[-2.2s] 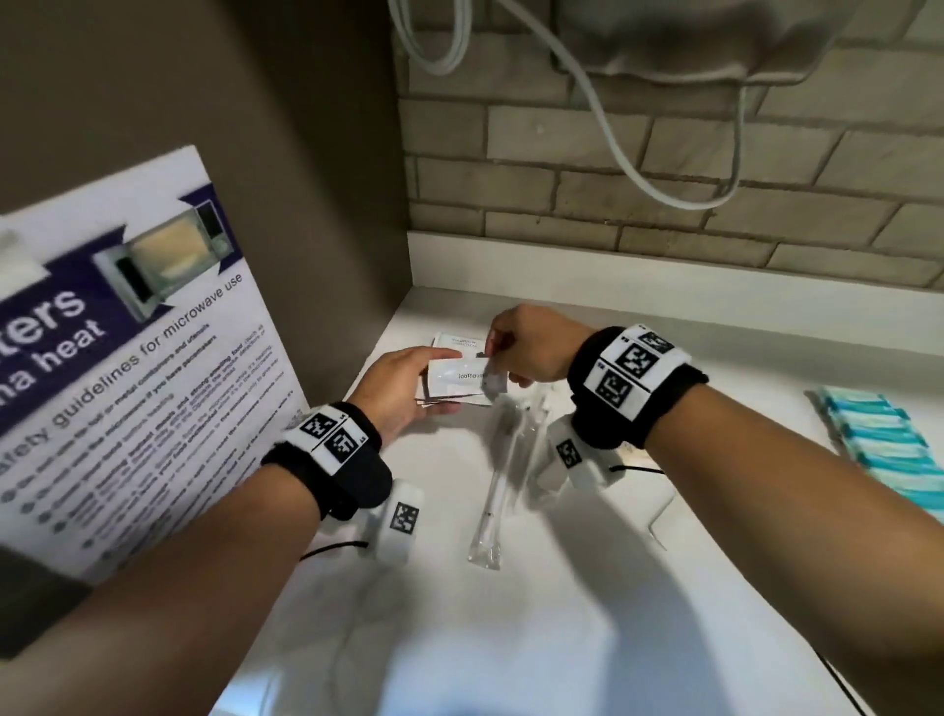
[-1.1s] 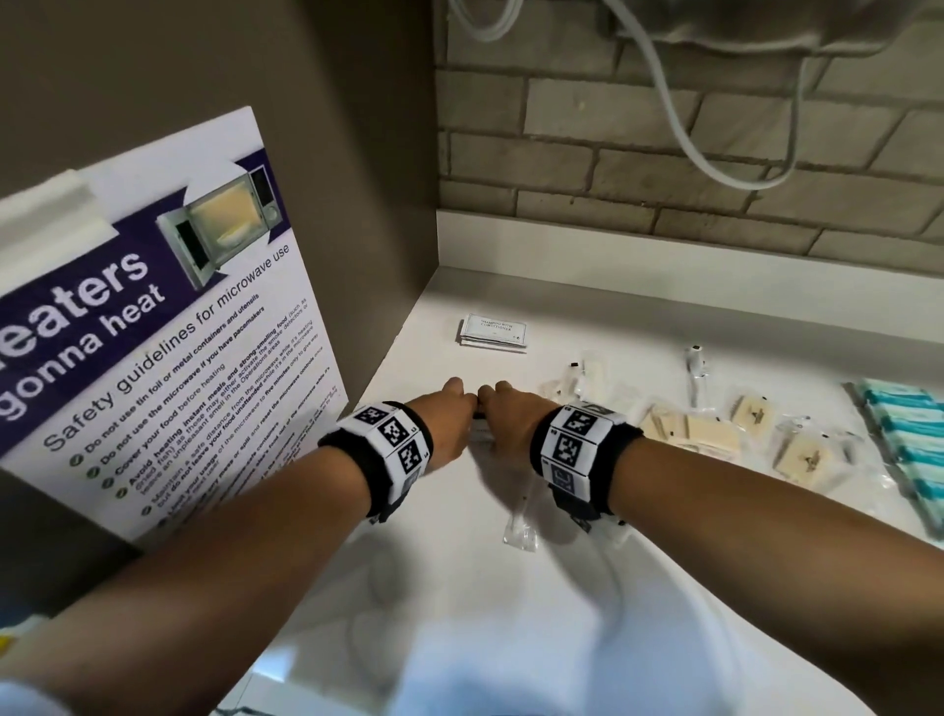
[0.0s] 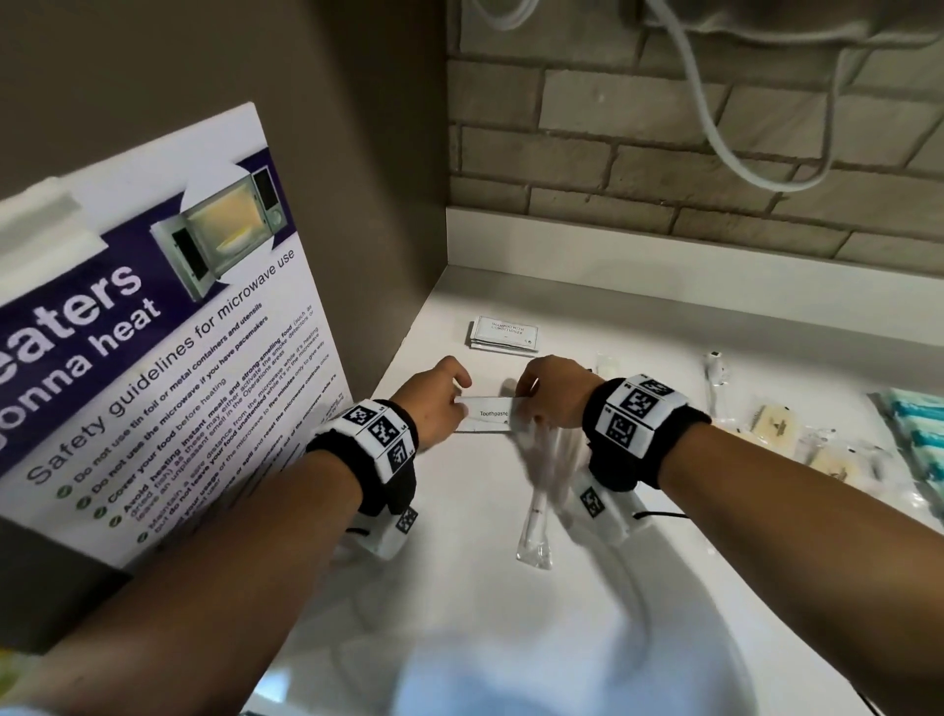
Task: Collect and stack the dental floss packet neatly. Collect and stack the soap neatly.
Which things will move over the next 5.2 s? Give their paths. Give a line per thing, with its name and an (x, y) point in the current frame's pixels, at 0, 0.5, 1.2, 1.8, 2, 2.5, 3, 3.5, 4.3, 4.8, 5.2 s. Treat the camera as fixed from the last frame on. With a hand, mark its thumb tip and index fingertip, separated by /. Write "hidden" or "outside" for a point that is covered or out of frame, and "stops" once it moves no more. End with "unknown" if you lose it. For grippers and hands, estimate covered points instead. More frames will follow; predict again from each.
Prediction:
stack of white floss packets: (488, 413) (490, 370) stops
stack of wrapped cream soap bars: (690, 439) (690, 439) (690, 439) (690, 439) (697, 438) (715, 435) (702, 435) (724, 397) (707, 383) (693, 407) (684, 406)
wrapped cream soap bar: (833, 466) (833, 466) (833, 466) (833, 466) (853, 471) (840, 456) (839, 427) (798, 416) (824, 371) (768, 408) (710, 409)
wrapped cream soap bar: (776, 428) (776, 428) (776, 428) (776, 428) (776, 428) (776, 428) (776, 428) (770, 435) (796, 371) (738, 407) (688, 408)
left hand: (461, 403)/(466, 385) (467, 363)/(460, 344) (467, 361)/(460, 353) (722, 410)/(707, 387) (779, 459)/(769, 413) (752, 470)/(694, 418) (746, 460)/(722, 421) (754, 409)/(751, 390) (718, 389)/(728, 363) (703, 386)/(720, 386) (696, 414)/(682, 385)
right hand: (531, 414)/(523, 411) (533, 379)/(535, 376) (525, 379)/(530, 374) (807, 441)/(774, 417) (869, 485)/(810, 457) (848, 485)/(820, 456) (843, 458)/(813, 416) (814, 447)/(773, 415) (804, 382)/(823, 364) (722, 447)/(762, 386) (706, 444)/(707, 398)

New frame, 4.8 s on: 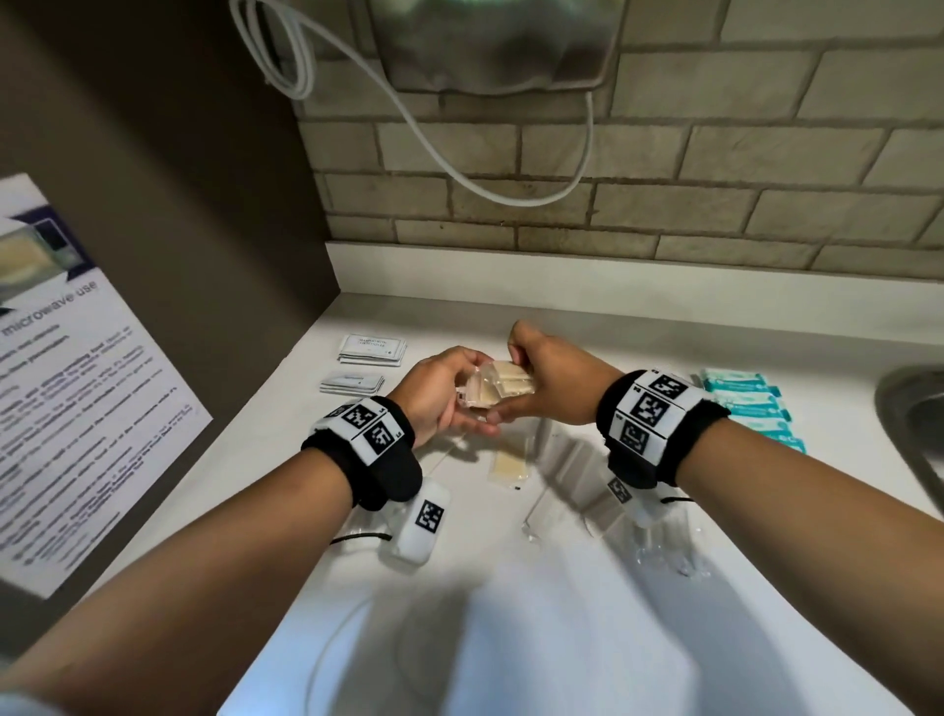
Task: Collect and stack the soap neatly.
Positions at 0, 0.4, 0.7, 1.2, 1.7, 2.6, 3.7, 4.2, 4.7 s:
stack of wrapped cream soap bars: (481, 390) (469, 390) (428, 373) (390, 389) (355, 381) (347, 394) (348, 453) stops
wrapped cream soap bar: (512, 381) (472, 387) hidden hidden hidden hidden hidden hidden hidden
wrapped cream soap bar: (510, 385) (475, 391) hidden hidden hidden hidden hidden hidden hidden
wrapped cream soap bar: (510, 459) (510, 459) (513, 458) (516, 455) (345, 382) hidden hidden hidden hidden
wrapped white toothbrush: (367, 471) (367, 471) (367, 471) (367, 471) (367, 471) (428, 452) (466, 398) stops
wrapped white toothbrush: hidden hidden hidden (387, 451) (387, 451) (435, 422) hidden hidden hidden
wrapped cream comb: hidden hidden (445, 435) (445, 435) (445, 435) (466, 415) (492, 402) stops
left hand: (474, 369)/(496, 369) (474, 394)/(469, 372) (428, 381)/(426, 355) (386, 398)/(391, 365) (335, 365)/(350, 353) (352, 387)/(352, 368) (345, 462)/(350, 443) (335, 473)/(347, 445) (339, 477)/(347, 437)
right hand: (488, 419)/(519, 364) (465, 416)/(481, 379) (488, 460)/(530, 457) (526, 503)/(549, 464) (376, 393)/(377, 376) (404, 475)/(435, 430) (358, 463)/(365, 434) (362, 468)/(367, 445) (356, 467)/(366, 445)

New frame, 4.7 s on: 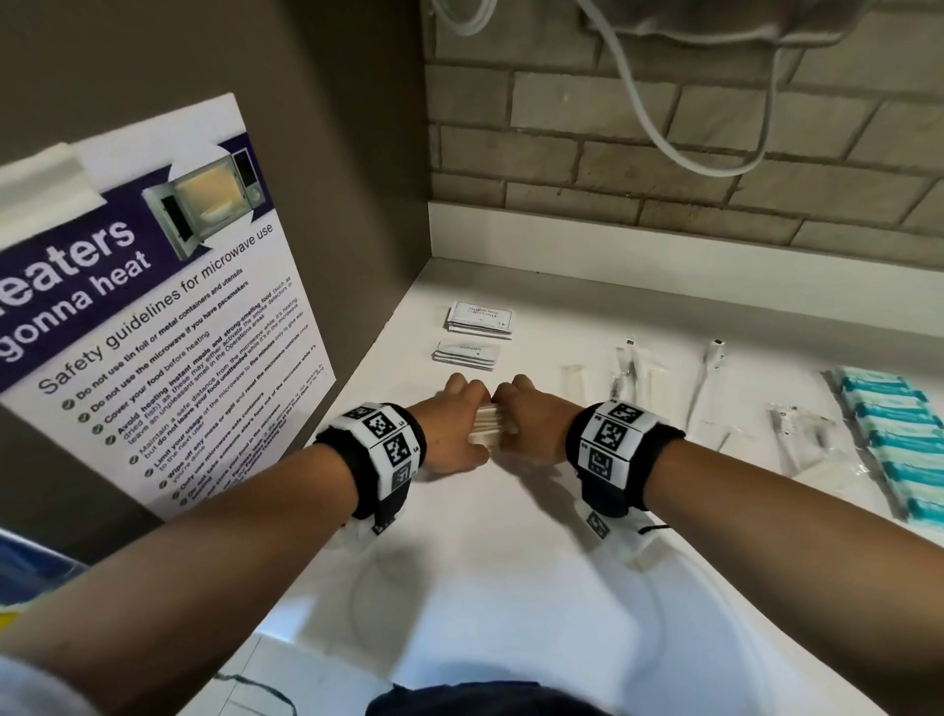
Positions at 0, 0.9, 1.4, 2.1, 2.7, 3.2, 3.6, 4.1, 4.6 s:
stack of wrapped cream soap bars: (488, 425) (488, 425) (489, 423) (467, 398) (454, 389) stops
left hand: (480, 452)/(480, 411) (473, 438)/(476, 414) (470, 441)/(480, 412) (449, 396)/(438, 365) (442, 384)/(429, 362) (446, 378)/(432, 360) (435, 342)/(423, 358) (442, 345)/(436, 349) (441, 346)/(439, 346)
right hand: (497, 443)/(499, 421) (506, 441)/(501, 417) (506, 443)/(507, 425) (483, 413)/(494, 381) (471, 400)/(483, 389) (471, 398)/(483, 395) (488, 348)/(506, 368) (491, 351)/(499, 363) (493, 358)/(498, 354)

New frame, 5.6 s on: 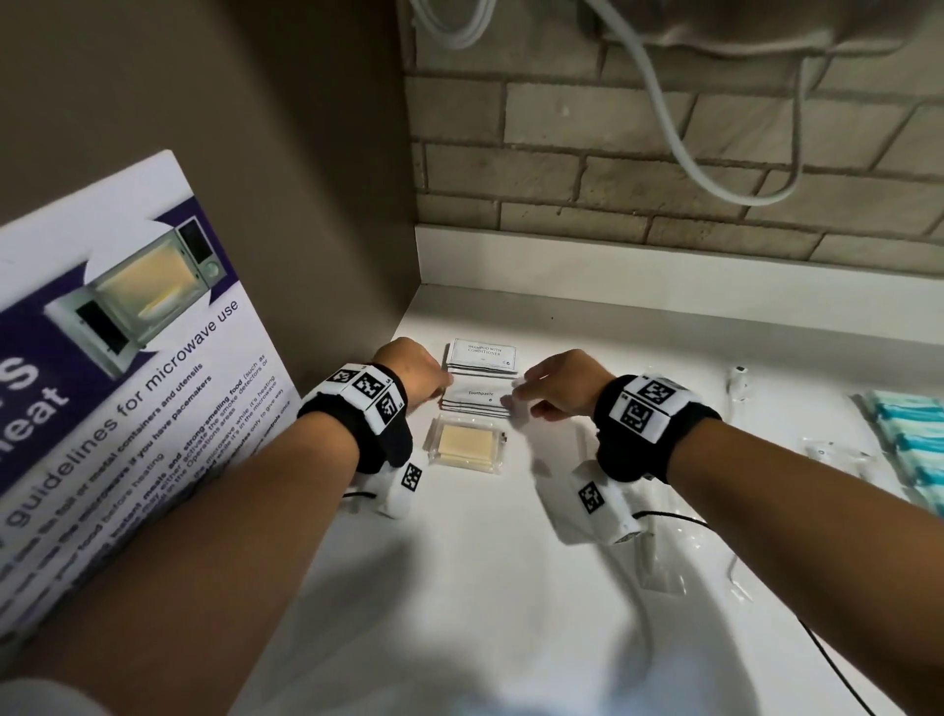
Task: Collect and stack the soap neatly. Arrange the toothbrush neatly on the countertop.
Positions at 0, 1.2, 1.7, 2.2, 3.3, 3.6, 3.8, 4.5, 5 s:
wrapped white toothbrush: hidden (663, 480) (706, 426) (677, 399) (718, 428) (677, 404) (637, 387) (589, 378) (596, 388)
wrapped white toothbrush: hidden (686, 456) (708, 428) (685, 416) (725, 445) (689, 418) (649, 409) (603, 396) (608, 399)
wrapped cream comb: hidden hidden (775, 571) (767, 557) (872, 522) (844, 471) (750, 408) (673, 433) (648, 442)
left hand: (450, 380)/(439, 392) (648, 501)/(637, 475) (688, 450)/(694, 424) (693, 410)/(679, 397) (736, 440)/(716, 423) (701, 417)/(679, 400) (660, 399)/(645, 382) (609, 388)/(595, 375) (616, 396)/(603, 386)
right hand: (514, 397)/(522, 395) (678, 475)/(712, 491) (700, 463)/(705, 457) (740, 540)/(770, 533) (821, 579)/(883, 548) (838, 509)/(886, 479) (739, 452)/(766, 431) (631, 448)/(650, 420) (625, 473)/(640, 447)

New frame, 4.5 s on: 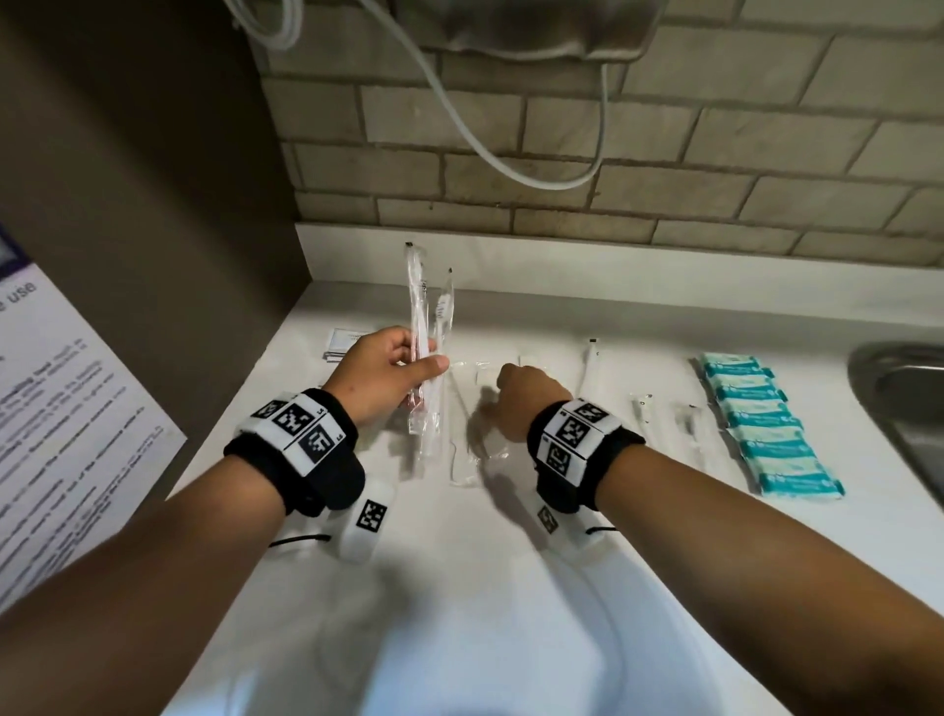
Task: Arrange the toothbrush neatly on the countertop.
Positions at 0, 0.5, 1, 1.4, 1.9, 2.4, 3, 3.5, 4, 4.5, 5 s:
wrapped white toothbrush: (419, 347) (424, 356) (408, 372) (482, 397) (636, 425) (644, 396) (632, 394) stops
wrapped white toothbrush: (441, 365) (445, 367) (435, 381) (506, 404) (637, 444) (649, 444) (649, 444) (639, 443) (630, 435) (641, 438) (634, 413)
wrapped white toothbrush: (587, 369) (587, 369) (587, 369) (587, 369) (587, 369) (605, 404) hidden hidden hidden hidden hidden
wrapped white toothbrush: (649, 422) (649, 422) (649, 422) (649, 422) (649, 422) (679, 445) (676, 440) (677, 449) (682, 450) (695, 443) (695, 443)
wrapped white toothbrush: (701, 440) (701, 440) (701, 440) (701, 440) (701, 440) hidden hidden (705, 491) (709, 468) (714, 458) (702, 431)
wrapped cream comb: (524, 399) (509, 410) (482, 412) (495, 405) (511, 397) stops
left hand: (444, 356)/(438, 347) (451, 364)/(444, 357) (439, 377)/(434, 365) (513, 401)/(499, 375) (653, 429)/(618, 398) (655, 419)/(625, 398) (632, 425)/(593, 416) (657, 451)/(625, 417) (626, 430)/(626, 444) (684, 480)/(679, 433) (707, 506)/(686, 445)
right hand: (485, 414)/(507, 390) (485, 439)/(506, 417) (468, 428)/(496, 393) (609, 455)/(612, 403) (667, 481)/(657, 440) (677, 434)/(673, 421) (681, 425)/(686, 400) (696, 444)/(691, 440) (677, 462)/(666, 432) (715, 495)/(706, 474) (720, 486)/(711, 471)

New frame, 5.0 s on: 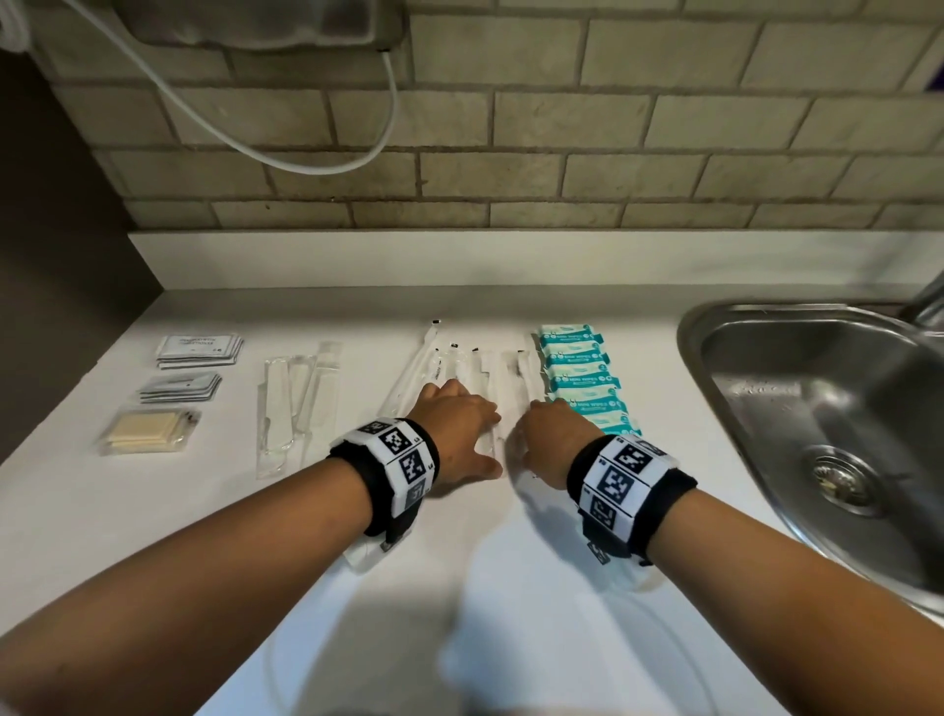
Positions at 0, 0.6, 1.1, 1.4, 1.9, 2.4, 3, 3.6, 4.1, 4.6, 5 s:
wrapped white toothbrush: (411, 372) (411, 372) (411, 372) (411, 372) (401, 385) (389, 394) (379, 403) (383, 406) (376, 400) (376, 366) (382, 368)
wrapped white toothbrush: (450, 387) (452, 384) (447, 408) (451, 405) (445, 382) (442, 374) (439, 371) (442, 374) (445, 401) stops
wrapped white toothbrush: hidden hidden hidden hidden hidden (407, 376) (407, 376) (413, 392) (413, 397) (410, 381) (414, 378)
wrapped white toothbrush: (485, 406) (485, 406) (480, 399) (481, 398) (473, 373) (473, 373) (473, 373) (473, 373) (474, 373) (475, 392) (479, 395)
wrapped white toothbrush: (527, 399) (522, 398) (517, 377) stops
left hand: (507, 466)/(502, 412) (499, 463)/(493, 415) (454, 463)/(455, 406) (466, 454)/(459, 402) (391, 390)/(397, 380) (386, 426)/(386, 408) (391, 425)/(391, 399) (398, 466)/(395, 411) (428, 450)/(424, 397) (455, 436)/(453, 380) (472, 451)/(459, 401)
right hand: (524, 446)/(525, 434) (517, 448)/(513, 438) (487, 441)/(481, 420) (491, 445)/(484, 428) (395, 443)/(413, 416) (397, 450)/(407, 407) (410, 437)/(417, 404) (405, 450)/(416, 397) (451, 471)/(458, 407) (463, 444)/(475, 389) (483, 454)/(497, 417)

